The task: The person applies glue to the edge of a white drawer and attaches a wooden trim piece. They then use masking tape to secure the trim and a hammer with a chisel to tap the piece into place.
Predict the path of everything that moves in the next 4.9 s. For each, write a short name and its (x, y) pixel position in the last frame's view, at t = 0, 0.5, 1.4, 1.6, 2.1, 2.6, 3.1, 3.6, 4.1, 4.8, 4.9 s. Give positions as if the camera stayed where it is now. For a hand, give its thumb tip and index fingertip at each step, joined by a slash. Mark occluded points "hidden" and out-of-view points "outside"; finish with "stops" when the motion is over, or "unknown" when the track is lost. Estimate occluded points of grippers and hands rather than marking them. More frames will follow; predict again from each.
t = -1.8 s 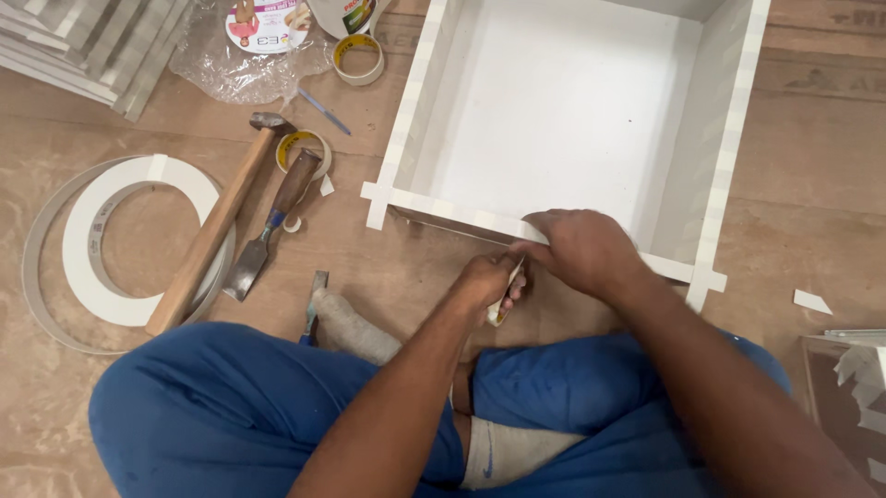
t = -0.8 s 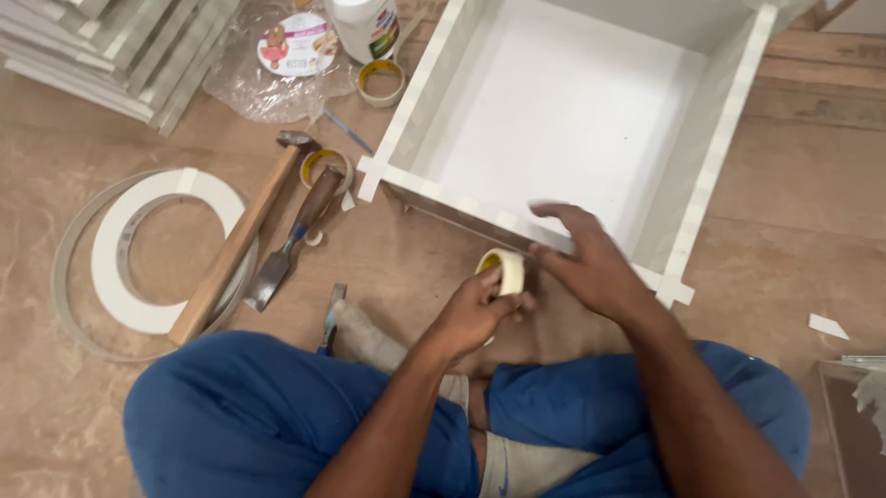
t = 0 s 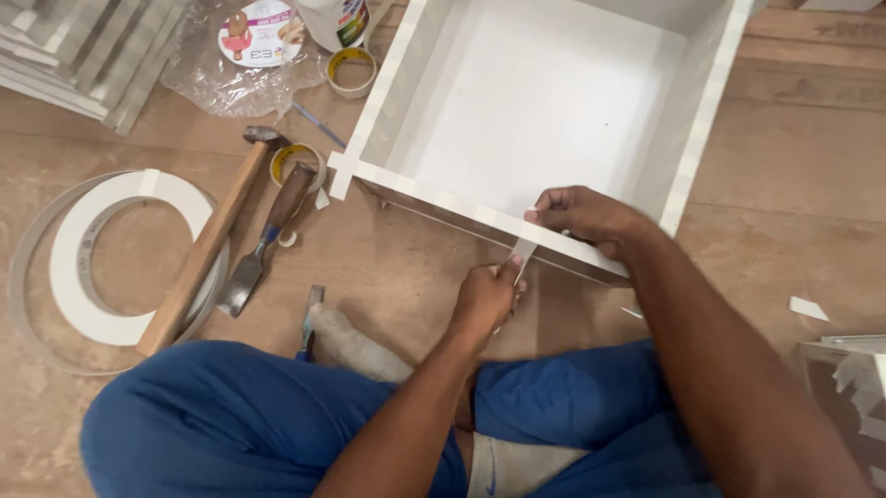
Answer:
masking tape roll with yellow core: (507, 293) (514, 290) (518, 311) (520, 303) (560, 282) (549, 287) (541, 297) (543, 282) (547, 318) (565, 284) (557, 320)
left hand: (518, 255)/(521, 287) (524, 243)/(523, 280) (523, 288)/(530, 312) (522, 282)/(531, 307) (576, 299)/(571, 310) (559, 276)/(567, 292) (549, 272)/(560, 294) (546, 256)/(554, 280) (547, 285)/(554, 313) (573, 293)/(572, 310) (576, 290)/(578, 318)
right hand: (525, 215)/(536, 223) (531, 228)/(545, 218) (545, 246)/(557, 221) (546, 242)/(559, 223) (585, 242)/(588, 242) (562, 220)/(565, 227) (555, 223)/(573, 245) (559, 249)/(581, 236) (569, 256)/(584, 231) (599, 237)/(603, 237) (603, 235)/(611, 231)

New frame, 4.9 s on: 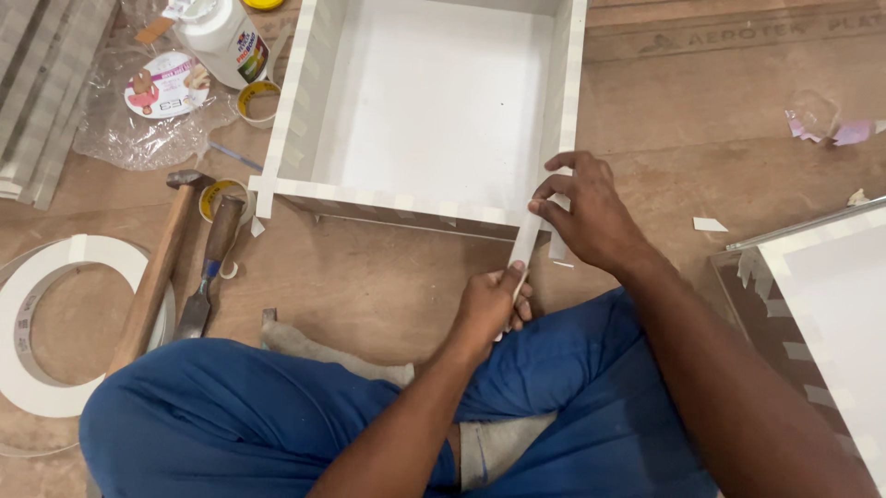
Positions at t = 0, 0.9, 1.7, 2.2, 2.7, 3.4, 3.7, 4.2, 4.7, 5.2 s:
masking tape roll with yellow core: (509, 293) (530, 270) (524, 279) (527, 282) (501, 251) (445, 282) stops
wood-handled chisel with blue collar: (209, 270) (209, 270) (209, 270) (209, 270) (209, 270) (227, 265) (234, 247) (281, 192) (281, 169) (225, 103)
wooden-handled hammer: (151, 288) (151, 288) (151, 288) (151, 288) (151, 288) (151, 288) (151, 288) (151, 288) (151, 281) (159, 266)
left hand: (521, 262)/(529, 288) (541, 262)/(547, 272) (537, 253)/(546, 278) (538, 249)/(545, 278) (506, 246)/(503, 261) (251, 237)/(218, 237) (239, 267)/(226, 256) (309, 193)/(313, 171) (205, 289)/(201, 287) (174, 270)/(154, 250)
right hand: (535, 207)/(543, 203) (543, 209)/(551, 194) (527, 217)/(538, 209) (541, 243)/(557, 220) (548, 223)/(551, 195) (563, 238)/(570, 215) (554, 246)/(561, 199) (318, 153)/(337, 108) (331, 58)/(355, 89) outside/(302, 34)

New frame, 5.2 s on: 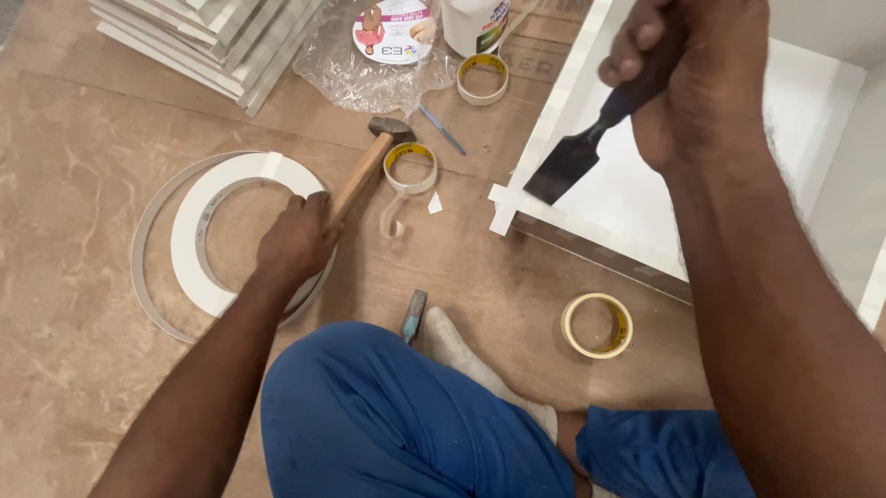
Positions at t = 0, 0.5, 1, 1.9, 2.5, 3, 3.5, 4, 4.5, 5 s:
wood-handled chisel with blue collar: (619, 105) (633, 95) (531, 146) (519, 154) (515, 166) (507, 166) (513, 164) (513, 155) (519, 158) (509, 163)
wooden-handled hammer: (332, 219) (188, 154) (421, 107) (400, 133) (397, 139) (299, 167) (304, 173) (268, 147) (243, 86) (264, 95)
left hand: (338, 225)/(322, 198) (224, 134)/(221, 127) (455, 108)/(441, 109) (425, 141)/(406, 139) (422, 143)/(396, 118) (337, 188)/(303, 136) (336, 215)/(299, 164) (335, 182)/(293, 133) (332, 138)/(283, 18) (340, 170)/(306, 100)
right hand: outside/(673, 29) outside/(717, 12) (496, 56)/(510, 76) (505, 63)/(514, 91) (483, 94)/(507, 124) (462, 102)/(487, 119) (465, 107)/(495, 116) (469, 105)/(497, 117) (473, 103)/(501, 118) (467, 101)/(496, 110)

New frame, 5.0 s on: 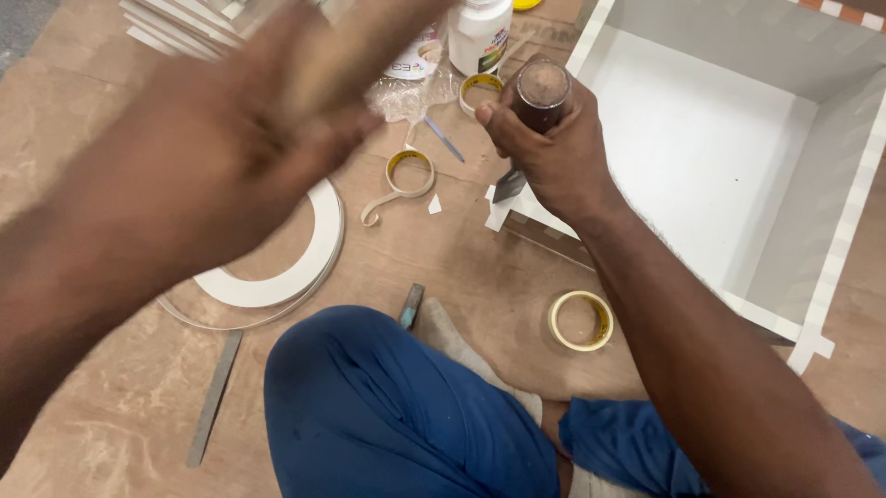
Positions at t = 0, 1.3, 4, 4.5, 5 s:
wood-handled chisel with blue collar: (525, 147) (749, 196) hidden outside outside
wooden-handled hammer: (325, 76) (457, 207) (470, 198) (593, 257) (580, 261)
left hand: (378, 147)/(353, 88) (493, 201)/(487, 195) (499, 212)/(472, 188) (622, 271)/(592, 249) (610, 278)/(577, 259)
right hand: (482, 110)/(506, 121) outside/(873, 160) unknown

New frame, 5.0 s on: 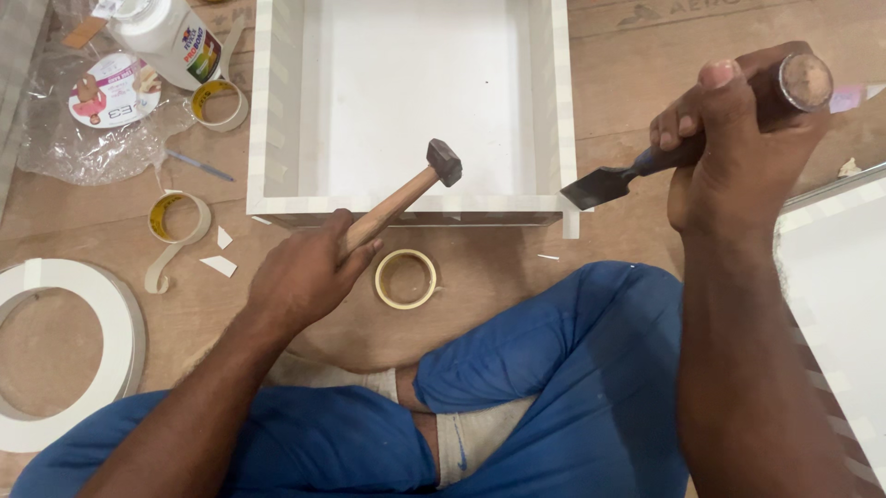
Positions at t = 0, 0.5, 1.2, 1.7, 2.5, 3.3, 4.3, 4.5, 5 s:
wood-handled chisel with blue collar: (653, 160) (668, 170) (728, 181) (741, 180) (720, 177) outside (669, 241) (652, 221) (639, 227)
wooden-handled hammer: (346, 242) (373, 230) (583, 118) (587, 124) (575, 140) (380, 166) (294, 261) (295, 261) (266, 260)
left hand: (377, 245)/(349, 239) (401, 233)/(373, 226) (615, 143)/(554, 84) (587, 156)/(530, 102) (585, 163)/(530, 116) (409, 186)/(368, 171) (334, 257)/(299, 252) (335, 260)/(304, 250) (308, 261)/(278, 242)
right hand: (718, 70)/(725, 104) (644, 96)/(671, 112) (650, 89)/(675, 103) (645, 94)/(651, 108) (642, 93)/(643, 104) (790, 39)/(794, 44) (604, 204)/(618, 190) (590, 210)/(618, 185) (594, 216)/(606, 187)

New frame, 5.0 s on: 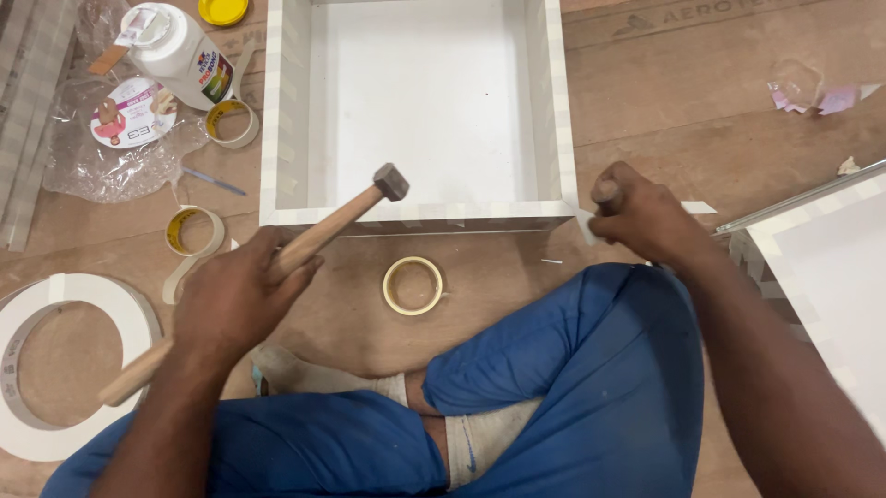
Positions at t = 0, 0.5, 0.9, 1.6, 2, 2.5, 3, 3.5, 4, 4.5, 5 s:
masking tape roll with yellow core: (413, 286) (413, 286) (413, 286) (413, 286) (413, 286) (413, 286) (413, 286) (387, 287) (297, 273) (281, 271) (291, 270)
wood-handled chisel with blue collar: (637, 232) (651, 233) (639, 241) (608, 262) (608, 262) (608, 262) (608, 262) (608, 262) hidden hidden hidden
wooden-handled hammer: (277, 267) (100, 330) (147, 382) (146, 390) stops
white edge banding offcut: (586, 228) (621, 252) stops
crumpled masking tape scrap: hidden hidden hidden (359, 318) (398, 318) (425, 367) stops
left hand: (316, 268)/(287, 250) (136, 333)/(103, 326) (157, 370)/(129, 354) (270, 246)/(322, 234) (293, 252)/(326, 235) (292, 210)/(273, 219) (367, 268)/(340, 250) (384, 300)/(380, 301) (255, 258)/(290, 263) (234, 258)/(269, 260) (255, 262)/(284, 261)
right hand: (593, 223)/(605, 195) (614, 173)/(642, 163) (584, 192)/(597, 193) (347, 338)/(339, 317) (402, 318)/(392, 307) (466, 307)/(480, 300) (454, 306)/(460, 292) (380, 272)/(389, 266) (206, 210)/(224, 198) (258, 217)/(271, 204) (221, 197)/(233, 192)

